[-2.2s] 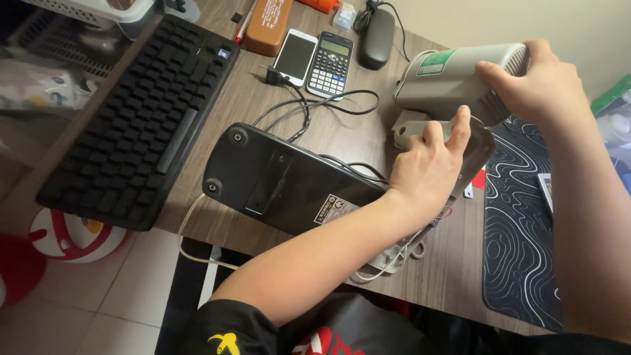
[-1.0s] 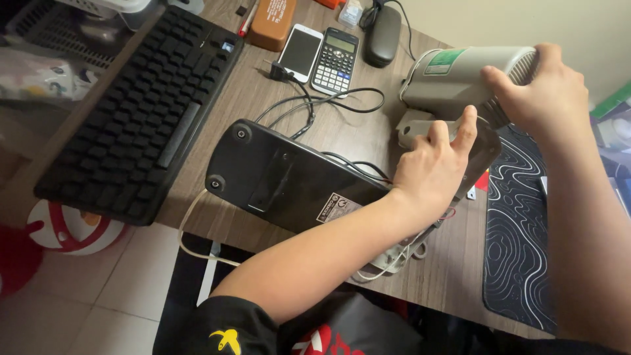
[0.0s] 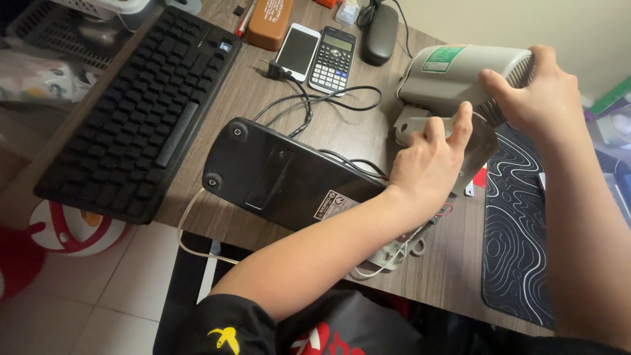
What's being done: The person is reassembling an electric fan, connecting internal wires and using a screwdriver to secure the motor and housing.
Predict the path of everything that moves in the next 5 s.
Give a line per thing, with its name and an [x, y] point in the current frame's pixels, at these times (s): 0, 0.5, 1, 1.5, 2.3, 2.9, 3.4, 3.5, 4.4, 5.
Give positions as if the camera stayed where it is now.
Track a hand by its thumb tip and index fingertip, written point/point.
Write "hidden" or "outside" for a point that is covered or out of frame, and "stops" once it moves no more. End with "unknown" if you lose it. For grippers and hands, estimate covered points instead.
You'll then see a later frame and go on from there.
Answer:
grey electric fan body with motor head: [457, 108] [457, 108] [458, 108] [456, 107] [453, 130] [445, 127] stops
yellow and red screwdriver: hidden hidden hidden hidden outside [583, 41] [585, 52] [592, 45] [573, 42] [568, 47]
left hand: [445, 148]/[464, 105] [446, 147]/[464, 105] [446, 148]/[465, 106] [443, 147]/[465, 106] [433, 155]/[434, 92] [428, 154]/[422, 91] [427, 155]/[421, 91] [427, 156]/[422, 92] [430, 153]/[418, 89] [429, 153]/[415, 89]
right hand: [486, 73]/[530, 56] [485, 71]/[527, 60] [487, 73]/[527, 67] [484, 76]/[521, 65] outside outside/[602, 24] outside/[597, 40] outside/[589, 35] [602, 29]/[598, 1] [602, 33]/[573, 48]

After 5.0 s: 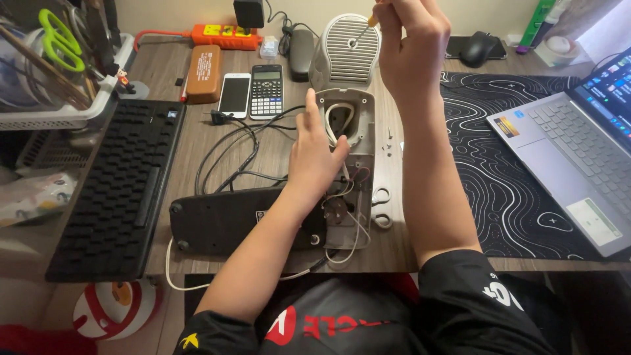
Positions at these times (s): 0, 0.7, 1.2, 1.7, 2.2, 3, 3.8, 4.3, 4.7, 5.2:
right hand: [387, 2]/[377, 20] [385, 0]/[379, 13] [383, 1]/[376, 15] outside/[375, 7] outside [377, 4]/outside [376, 12]/outside [376, 3]/[377, 9] [367, 8]/[375, 12] [382, 10]/[368, 7]

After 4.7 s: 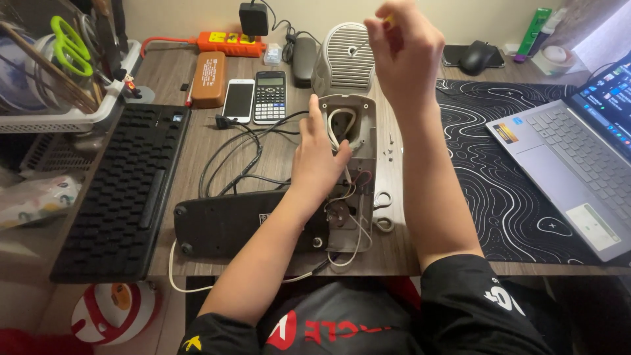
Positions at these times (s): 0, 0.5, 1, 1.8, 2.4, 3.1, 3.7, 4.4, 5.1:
yellow and red screwdriver: [381, 29] hidden hidden hidden [361, 37] stops
right hand: [371, 17]/[379, 20] [385, 18]/[372, 16] [381, 16]/[388, 6] [364, 23]/[371, 23] [377, 38]/[349, 22] [385, 19]/[379, 24] [388, 23]/[381, 27] [392, 21]/[382, 24] [360, 21]/[380, 25]

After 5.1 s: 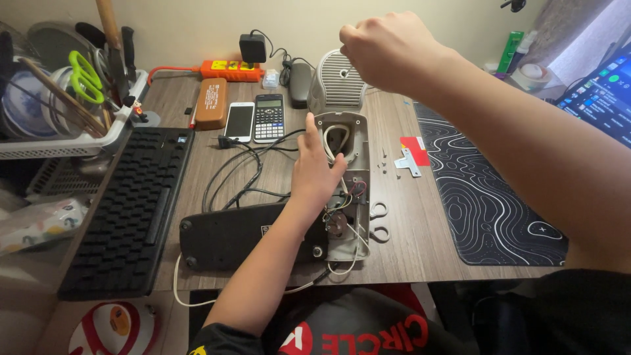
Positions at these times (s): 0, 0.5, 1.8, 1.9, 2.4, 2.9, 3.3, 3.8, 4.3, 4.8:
right hand: [347, 48]/[365, 52] [348, 50]/[359, 48] [368, 47]/[357, 48] [377, 44]/[367, 45] [365, 41]/[361, 51] [343, 45]/[359, 50] [345, 46]/[355, 46] [353, 50]/[347, 56] [360, 49]/[360, 53] [343, 46]/[363, 58]

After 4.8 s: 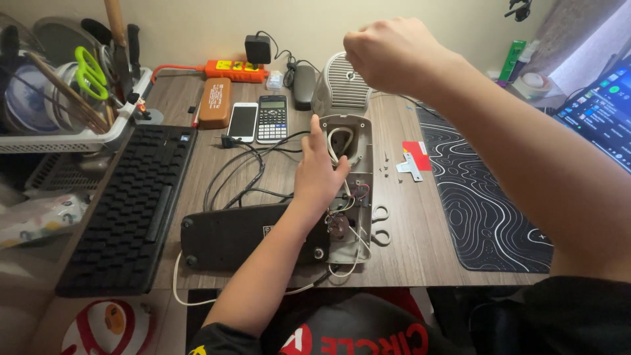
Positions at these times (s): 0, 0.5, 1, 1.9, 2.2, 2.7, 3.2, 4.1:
right hand: [352, 50]/[371, 62] [358, 55]/[346, 49] [372, 56]/[360, 64] [359, 61]/[357, 62] [371, 58]/[372, 70] [364, 55]/[363, 67] [361, 57]/[364, 56] [366, 60]/[372, 71]

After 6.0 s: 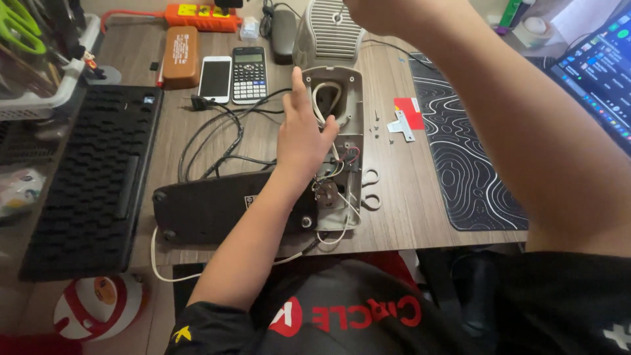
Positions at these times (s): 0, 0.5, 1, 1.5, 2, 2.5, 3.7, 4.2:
grey electric fan body with motor head: [334, 94] [332, 94] [332, 92] [331, 95] [330, 104] [329, 112] stops
yellow and red screwdriver: hidden [342, 11] [370, 52] [399, 95] [378, 127] stops
left hand: [331, 123]/[295, 71] [330, 118]/[294, 72] [331, 117]/[295, 69] [332, 113]/[294, 67] [324, 126]/[294, 79] [329, 203]/[320, 176] [331, 209]/[323, 180] [334, 201]/[326, 163]

